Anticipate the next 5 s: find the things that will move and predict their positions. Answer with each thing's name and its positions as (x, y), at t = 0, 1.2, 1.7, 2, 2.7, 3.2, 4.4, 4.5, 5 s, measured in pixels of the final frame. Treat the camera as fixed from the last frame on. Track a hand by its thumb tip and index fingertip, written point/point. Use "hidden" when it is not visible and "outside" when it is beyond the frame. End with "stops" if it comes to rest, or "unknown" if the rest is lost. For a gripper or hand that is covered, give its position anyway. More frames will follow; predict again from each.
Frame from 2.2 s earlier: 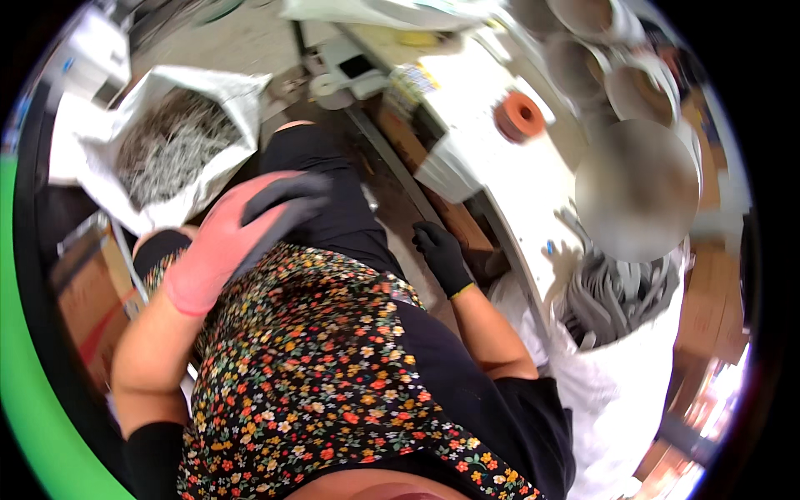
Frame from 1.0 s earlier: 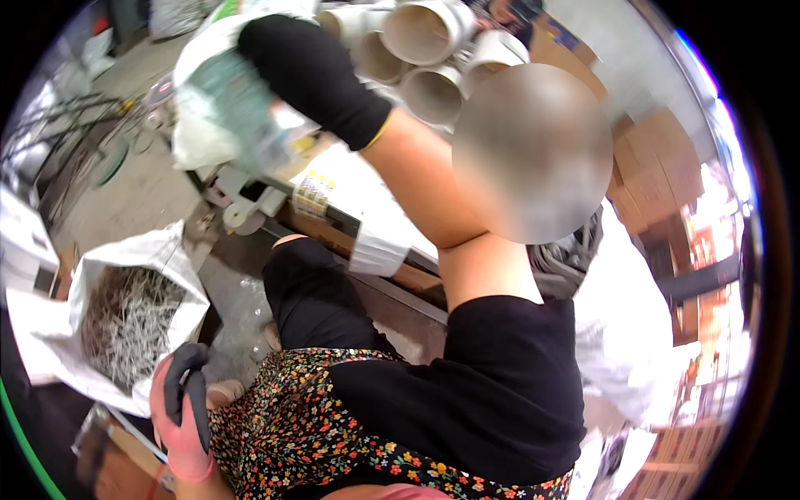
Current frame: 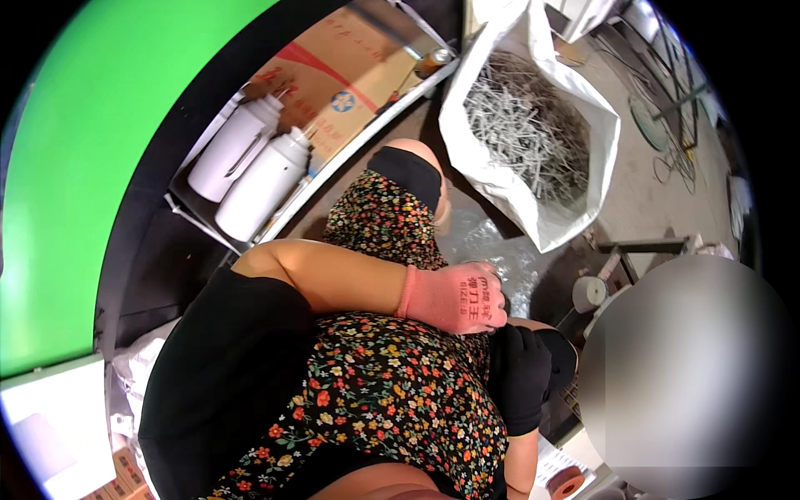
green ice cream bar in wrapper: hidden (493, 325) (516, 313) (495, 315) (494, 329) (505, 324) (524, 307) (529, 305) (537, 300)
left hand: (487, 329)/(485, 320) (497, 294)/(528, 296) (512, 266)/(524, 269) (495, 279)/(512, 276) (448, 311)/(459, 299) (445, 294)/(463, 285) (472, 285)/(474, 287) (479, 286)/(475, 288) (489, 284)/(485, 288)
right hand: (500, 343)/(505, 335) (527, 367)/(537, 341) (517, 341)/(527, 324) (509, 351)/(516, 342) (528, 358)/(542, 345) (542, 362)/(555, 350) (575, 350)/(578, 335) stops

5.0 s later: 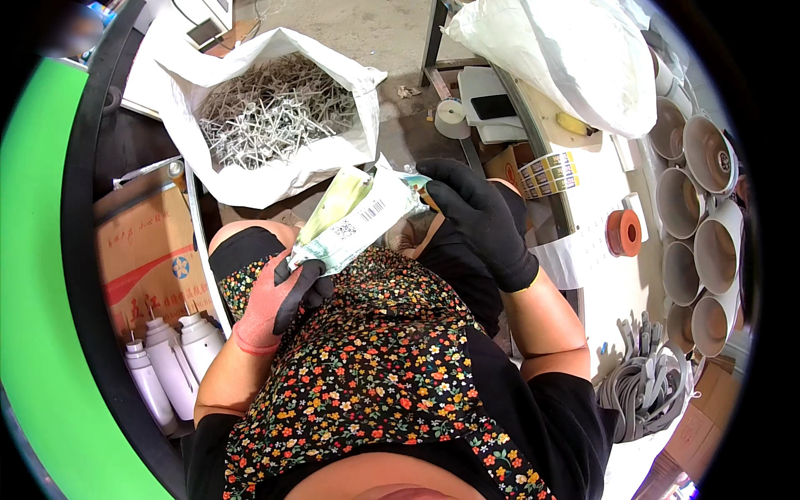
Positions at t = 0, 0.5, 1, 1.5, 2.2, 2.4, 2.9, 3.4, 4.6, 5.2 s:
green ice cream bar in wrapper: (354, 217) (360, 199) (359, 171) (369, 204) (415, 415) (425, 418) (454, 225) (575, 216) (588, 232) (550, 186)
left hand: (315, 261)/(326, 262) (320, 247)/(331, 248) (318, 222)/(330, 214) (317, 264)/(319, 241) (308, 373)/(308, 359) (316, 368)/(322, 343) (340, 211)/(355, 175) (487, 180)/(502, 149) (502, 195)/(523, 165) (487, 178)/(497, 147)
right hand: (433, 192)/(424, 171) (431, 198)/(419, 179) (437, 170)/(428, 144) (436, 178)/(420, 171) (514, 337)/(476, 345) (530, 338)/(491, 341) (558, 279)/(557, 258) (626, 282)/(626, 268) (642, 308)/(646, 287) unknown

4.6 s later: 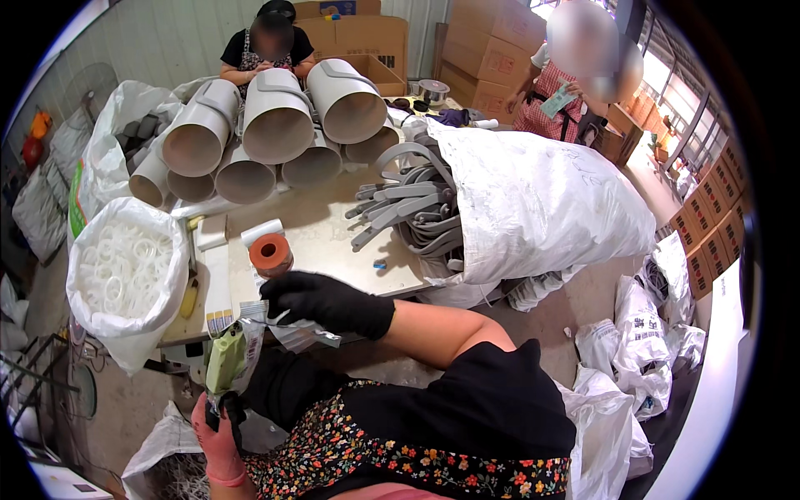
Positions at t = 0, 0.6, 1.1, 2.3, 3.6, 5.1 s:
green ice cream bar in wrapper: (232, 357) (219, 365) (211, 337) (217, 210) (211, 278) (316, 286)
left hand: (224, 409)/(201, 393) (211, 422)/(192, 410) (199, 401)/(178, 387) (200, 269)/(204, 266) (190, 336)/(190, 330) (299, 321)/(296, 317)
right hand: (281, 301)/(266, 295) (312, 64)/(298, 59) (326, 226)/(312, 216) (340, 271)/(323, 264) unknown

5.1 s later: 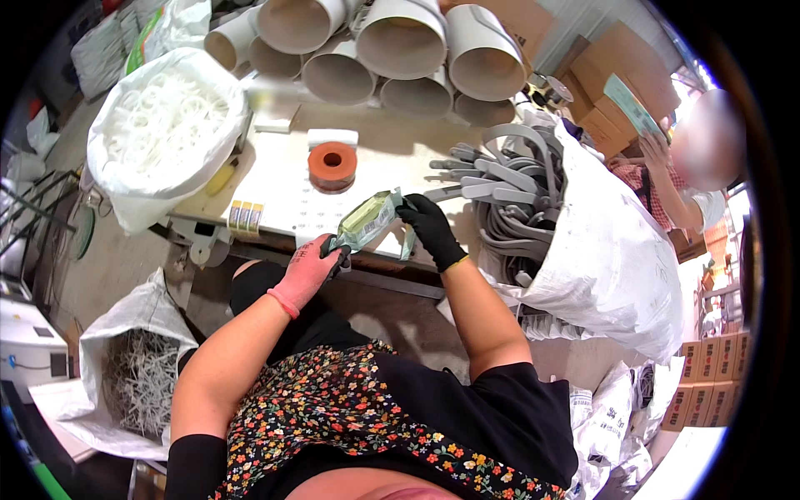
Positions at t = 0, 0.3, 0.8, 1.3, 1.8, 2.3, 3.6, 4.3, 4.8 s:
green ice cream bar in wrapper: (368, 220) (377, 215) (378, 221) (375, 226) (377, 221) (372, 222) (385, 211) stops
left hand: (337, 253)/(334, 246) (357, 247)/(349, 235) (364, 261)/(351, 243) (349, 290)/(341, 266) (331, 299)/(329, 279) (328, 301)/(327, 282) (241, 332)/(244, 322) outside outside
right hand: (400, 210)/(396, 206) (406, 202)/(404, 195) (402, 200)/(399, 196) (403, 191)/(413, 159) (453, 53)/(450, 30) (384, 244)/(385, 231) (293, 329)/(280, 317) (256, 376)/(244, 380) (262, 395)/(251, 394)

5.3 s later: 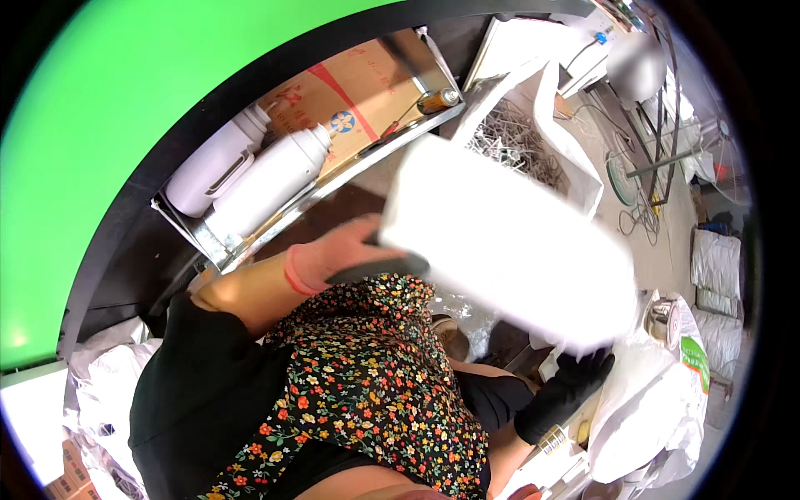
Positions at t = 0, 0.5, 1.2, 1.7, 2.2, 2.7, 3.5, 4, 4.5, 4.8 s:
white thermos flask: (510, 244) (494, 345) (498, 362) (557, 239) (499, 323) (501, 379) (503, 409) (501, 416) (496, 410) (514, 401)
left hand: (407, 258)/(417, 242) (457, 314)/(456, 314) (484, 348)/(534, 323) (527, 227)/(543, 216) (482, 306)/(505, 297) (488, 376)/(547, 359) (472, 411)/(518, 411) (472, 433)/(518, 430) (469, 409)/(515, 420) (485, 402)/(528, 400)
right hand: (588, 371)/(600, 354) (542, 412)/(539, 397) (481, 365)/(502, 356) (608, 437)/(612, 433) (624, 420)/(625, 420) (532, 387)/(544, 381) (484, 420)/(488, 413) (470, 426)/(477, 422) (482, 402)/(492, 397) (487, 415)/(496, 409)

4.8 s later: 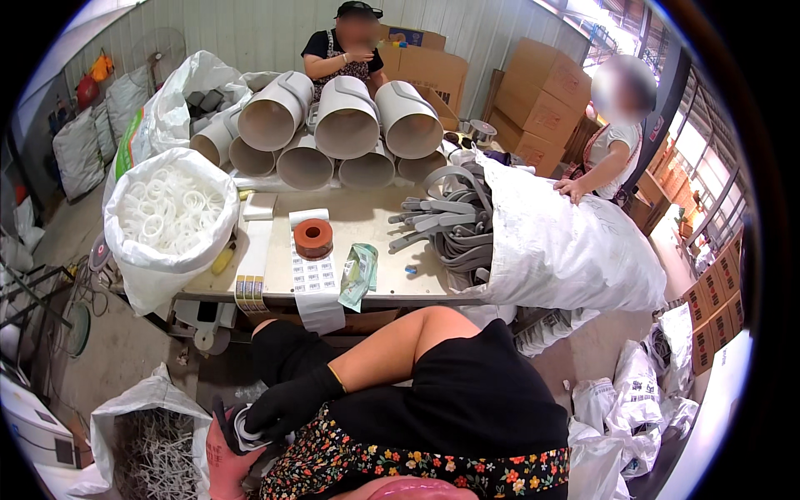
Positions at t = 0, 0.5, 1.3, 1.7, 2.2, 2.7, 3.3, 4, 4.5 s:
white thermos flask: (244, 426) (259, 446) (248, 444) (247, 475) (210, 481) (208, 470) (209, 468) (207, 486) (208, 483)
orange roll: (312, 237) (312, 237) (312, 237) (312, 237) (308, 211) stops
left hand: (271, 447)/(233, 405) (288, 456)/(250, 418) (193, 404)/(186, 398) (181, 470)/(185, 466) (123, 475)/(126, 469) (128, 458)/(130, 452) (123, 458)/(128, 448) (126, 497)/(122, 486) (123, 489)/(123, 477)
right hand: (275, 438)/(264, 434) (281, 452)/(270, 454) (276, 460)/(268, 462) (290, 314)/(275, 307) (311, 232)/(302, 214) (306, 225)/(300, 212) (311, 292)/(308, 278) (313, 286)/(307, 272) (311, 295)/(307, 282)

